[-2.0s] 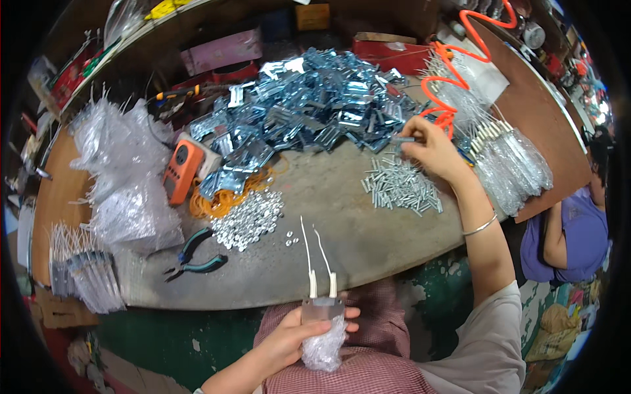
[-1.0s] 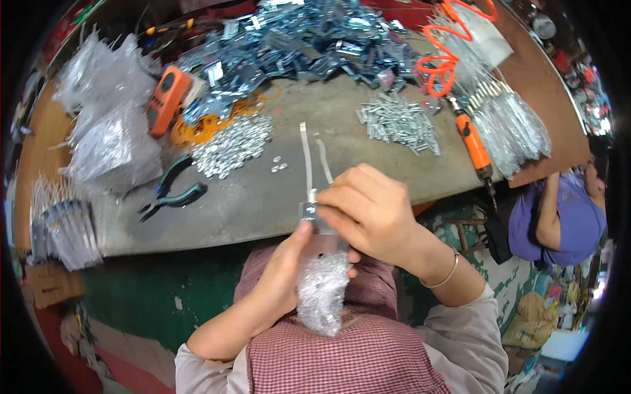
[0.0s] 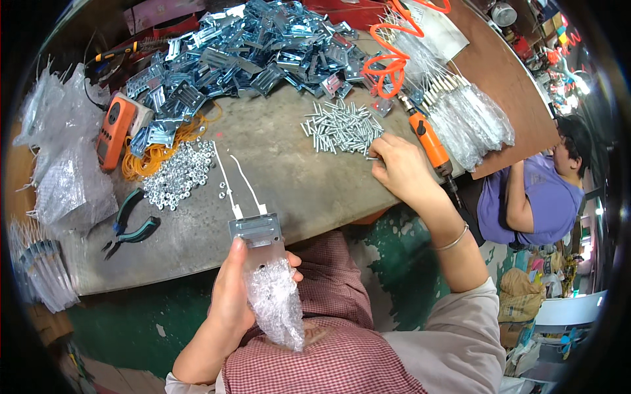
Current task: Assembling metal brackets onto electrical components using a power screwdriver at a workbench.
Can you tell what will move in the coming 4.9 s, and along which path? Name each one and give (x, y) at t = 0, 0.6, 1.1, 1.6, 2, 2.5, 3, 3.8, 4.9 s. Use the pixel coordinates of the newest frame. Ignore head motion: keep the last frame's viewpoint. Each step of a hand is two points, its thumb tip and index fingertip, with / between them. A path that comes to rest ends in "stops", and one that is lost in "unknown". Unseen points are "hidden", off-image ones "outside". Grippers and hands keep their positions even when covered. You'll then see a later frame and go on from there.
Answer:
bubble-wrapped heating element with white wires: (268, 271) (258, 278) (265, 266) (264, 270) (258, 273) (277, 268) (286, 275) (261, 221) (273, 224)
slotted metal bracket: (255, 230) (243, 234) (248, 219) (245, 224) (239, 229) (264, 221) (277, 215) (259, 182) (268, 178)
silver screw: hidden hidden hidden hidden hidden (294, 227) (260, 240) hidden hidden
left hand: (234, 237)/(278, 242) (231, 243)/(269, 245) (238, 231)/(275, 234) (238, 236)/(272, 235) (223, 240)/(260, 232) (251, 235)/(283, 230) (270, 248)/(280, 221) (165, 131)/(162, 126) (221, 180)/(222, 175)
right hand: (379, 161)/(379, 154) (361, 169)/(360, 152) (292, 241)/(294, 229) (296, 242)/(298, 230) (288, 255)/(287, 240) (304, 236)/(306, 218) (274, 248)/(267, 242) (255, 241)/(267, 179) (264, 229)/(277, 170)

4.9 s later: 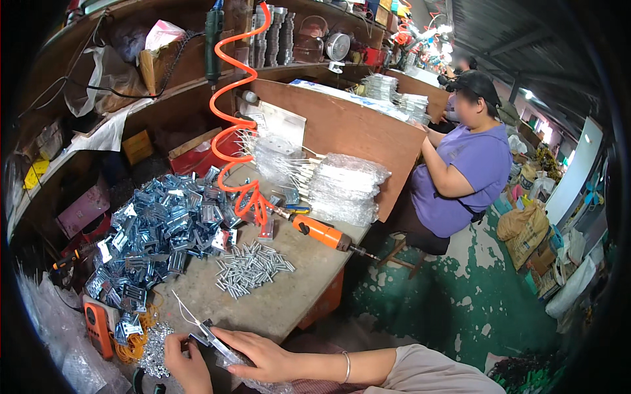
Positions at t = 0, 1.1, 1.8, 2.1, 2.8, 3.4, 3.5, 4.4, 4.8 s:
bubble-wrapped heating element with white wires: (235, 362) (241, 357) (218, 363) (213, 356) (208, 348) (209, 354) (219, 363) (233, 362) (230, 361)
slotted metal bracket: (196, 340) (205, 334) hidden hidden hidden hidden hidden (212, 345) (211, 345)
orange power screwdriver: (320, 233) (320, 233) (320, 233) (320, 233) (317, 232) (289, 270) (280, 274) (260, 296) (262, 294)
left hand: (188, 346)/(186, 343) (202, 335)/(197, 332) (212, 359)/(198, 348) (217, 361)/(199, 348) (223, 368)/(203, 350) (227, 375)/(205, 357) (232, 376)/(204, 357) (250, 372)/(211, 351) (251, 371)/(211, 350)
right hand: (231, 368)/(216, 328) (243, 366)/(224, 322) (223, 387)/(207, 340) (224, 383)/(209, 338) (324, 247)/(324, 222) (280, 281)/(271, 268) (275, 280)/(265, 271) (276, 278)/(264, 275) (278, 276)/(266, 273)

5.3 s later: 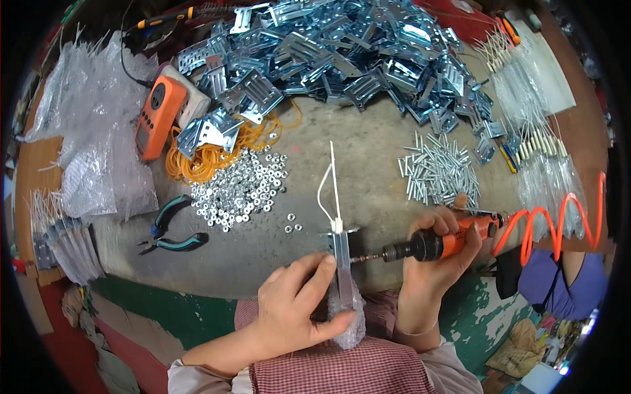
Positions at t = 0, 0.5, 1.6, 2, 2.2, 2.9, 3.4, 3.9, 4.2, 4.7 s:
bubble-wrapped heating element with white wires: (345, 286) (351, 284) (345, 289) (345, 287) (344, 287) (346, 290) (341, 289) (339, 291) (339, 304) (364, 292)
slotted metal bracket: (345, 246) (356, 248) (348, 252) (344, 252) (343, 253) (346, 255) (338, 249) (338, 251) (340, 273) (372, 256)
slotted metal bracket: (334, 246) (340, 249) (333, 252) (331, 252) (330, 253) (332, 255) (324, 252) (325, 253) (328, 274) (356, 258)
orange power screwdriver: (452, 239) (453, 239) (452, 242) (451, 242) (450, 242) (450, 243) (470, 240) (456, 239) (451, 249) (450, 248)
silver screw: (345, 260) (351, 262) (342, 270) (343, 270) (341, 271) (344, 273) (324, 269) (323, 267) (325, 287) hidden
silver screw: hidden (338, 256) hidden hidden hidden hidden (353, 249) (344, 254) (345, 271) (352, 263)
small silver nut: (298, 228) (290, 234) (331, 270) (332, 271) (331, 272) (333, 273) (324, 267) (323, 266) hidden hidden
small silver nut: hidden (298, 227) (298, 227) (298, 227) (298, 227) (298, 227) (298, 227) (298, 227) (298, 227) (315, 243)
left hand: (353, 309)/(332, 255) (292, 247)/(288, 235) (325, 276)/(322, 267) (325, 277)/(321, 272) (328, 277)/(323, 270) (330, 279)/(325, 273) (346, 303)/(311, 256) (346, 299)/(320, 253) (343, 313)/(326, 266) (300, 252)/(303, 239)
right hand: (478, 225)/(465, 207) (477, 228)/(467, 205) (480, 233)/(470, 211) (478, 235)/(470, 210) (478, 237)/(469, 210) (483, 240)/(474, 214) (490, 231)/(479, 210) (473, 226)/(459, 207) (469, 232)/(454, 216) (475, 226)/(458, 212)

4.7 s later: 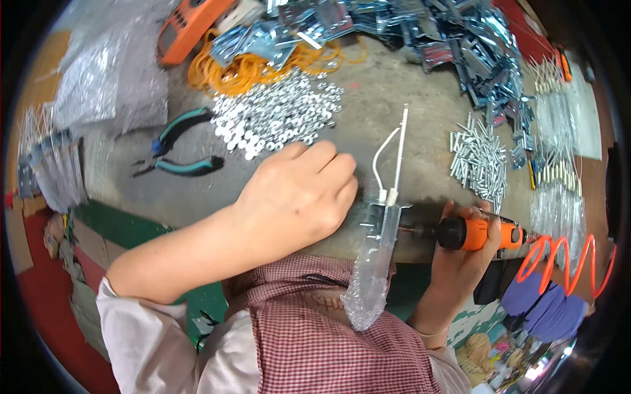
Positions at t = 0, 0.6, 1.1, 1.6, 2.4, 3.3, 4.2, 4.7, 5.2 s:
bubble-wrapped heating element with white wires: (377, 258) (389, 256) (372, 261) (360, 258) (362, 257) (377, 255) (255, 228) (233, 164) (165, 195)
slotted metal bracket: (393, 222) (409, 213) (387, 221) (365, 218) (365, 218) (383, 210) (381, 299) (285, 258) (212, 240)
slotted metal bracket: (376, 220) (387, 210) (369, 217) (347, 217) (344, 217) (365, 211) hidden hidden hidden
orange power screwdriver: (475, 234) (478, 231) (475, 231) (479, 227) (471, 230) (492, 238) (532, 227) stops
silver screw: (371, 225) (368, 224) (365, 224) (372, 220) (372, 222) (398, 216) hidden hidden hidden
small silver nut: (351, 192) (364, 215) (356, 220) hidden hidden hidden hidden hidden hidden
left hand: (330, 199)/(339, 185) (345, 232)/(351, 223) (344, 232)/(349, 224) (322, 236)/(336, 227) (325, 241)/(341, 220) (320, 266)/(327, 200) (321, 303)/(385, 285) (130, 207)/(145, 162) (184, 228)/(203, 191)
right hand: (500, 221)/(486, 203) (502, 218)/(487, 201) (499, 220)/(484, 204) (497, 213)/(479, 203) (496, 220)/(477, 205) (502, 226)/(489, 206) (371, 285)/(373, 256) (268, 268)/(266, 214) (304, 153)/(303, 136)

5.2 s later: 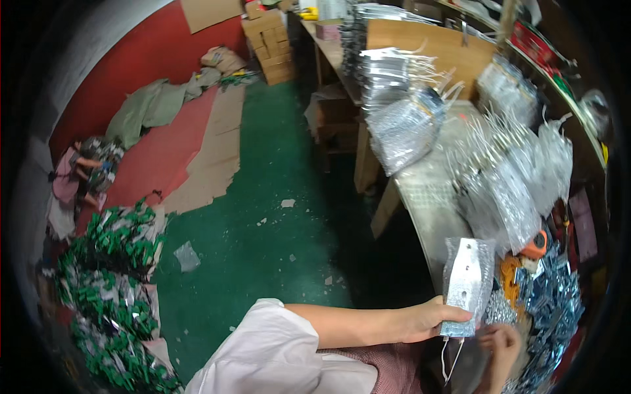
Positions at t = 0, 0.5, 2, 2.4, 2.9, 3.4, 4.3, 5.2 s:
bubble-wrapped heating element with white wires: (467, 288) (458, 276) (493, 298) (478, 343) (441, 350) (456, 215) (387, 102) (393, 89)
yellow rubber band: hidden (524, 278) (437, 355) (463, 386) (441, 341) (445, 231) (396, 95) hidden
left hand: (471, 313)/(479, 309) (434, 305)/(438, 284) (474, 326)/(480, 303) (455, 360)/(473, 338) (431, 340)/(451, 331) (454, 246)/(452, 183) (402, 121)/(399, 69) (410, 90)/(400, 58)
right hand: (491, 332)/(491, 325) (531, 284)/(528, 289) outside/(380, 374) outside/(489, 355) (446, 372)/(463, 356) (428, 355)/(447, 334) outside/(471, 389) outside

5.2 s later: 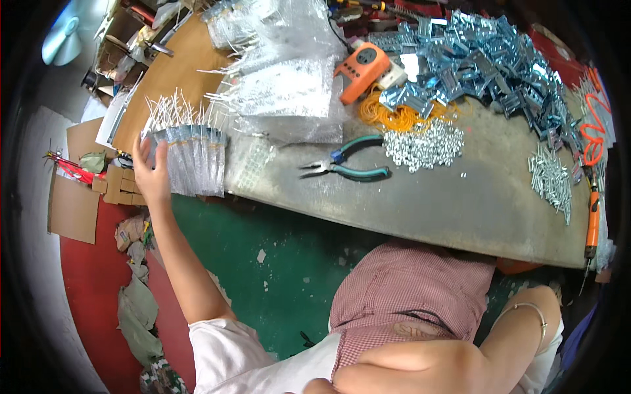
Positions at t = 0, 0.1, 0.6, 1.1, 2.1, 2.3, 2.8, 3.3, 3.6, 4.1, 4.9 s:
bubble-wrapped heating element with white wires: (286, 91) (286, 91) (286, 88) (460, 184) (435, 303) (439, 299) (445, 300) (441, 299) (444, 287) (448, 279) (457, 280)
slotted metal bracket: hidden hidden (579, 175) (579, 175) (582, 177) (527, 234) (477, 263) (474, 260) (464, 246) (467, 239) (479, 242)
silver screw: hidden hidden hidden hidden hidden hidden hidden hidden (572, 214) (568, 216) (492, 253)
left hand: (164, 142)/(143, 134) (222, 123)/(198, 92) (267, 114)/(243, 89) (392, 184)/(337, 121) (445, 305)/(453, 280) (455, 294)/(458, 284) (461, 293)/(469, 278) (456, 279)/(463, 280) (443, 237)/(461, 262) (447, 235)/(466, 257) (467, 247)/(475, 254)
right hand: outside outside (474, 270)/(469, 262) (468, 218)/(466, 197) (578, 176)/(577, 184) (526, 234)/(532, 234) (478, 259)/(488, 257) (477, 272)/(482, 261) (507, 241)/(519, 219) (566, 224)/(571, 216) (490, 267)/(493, 259)

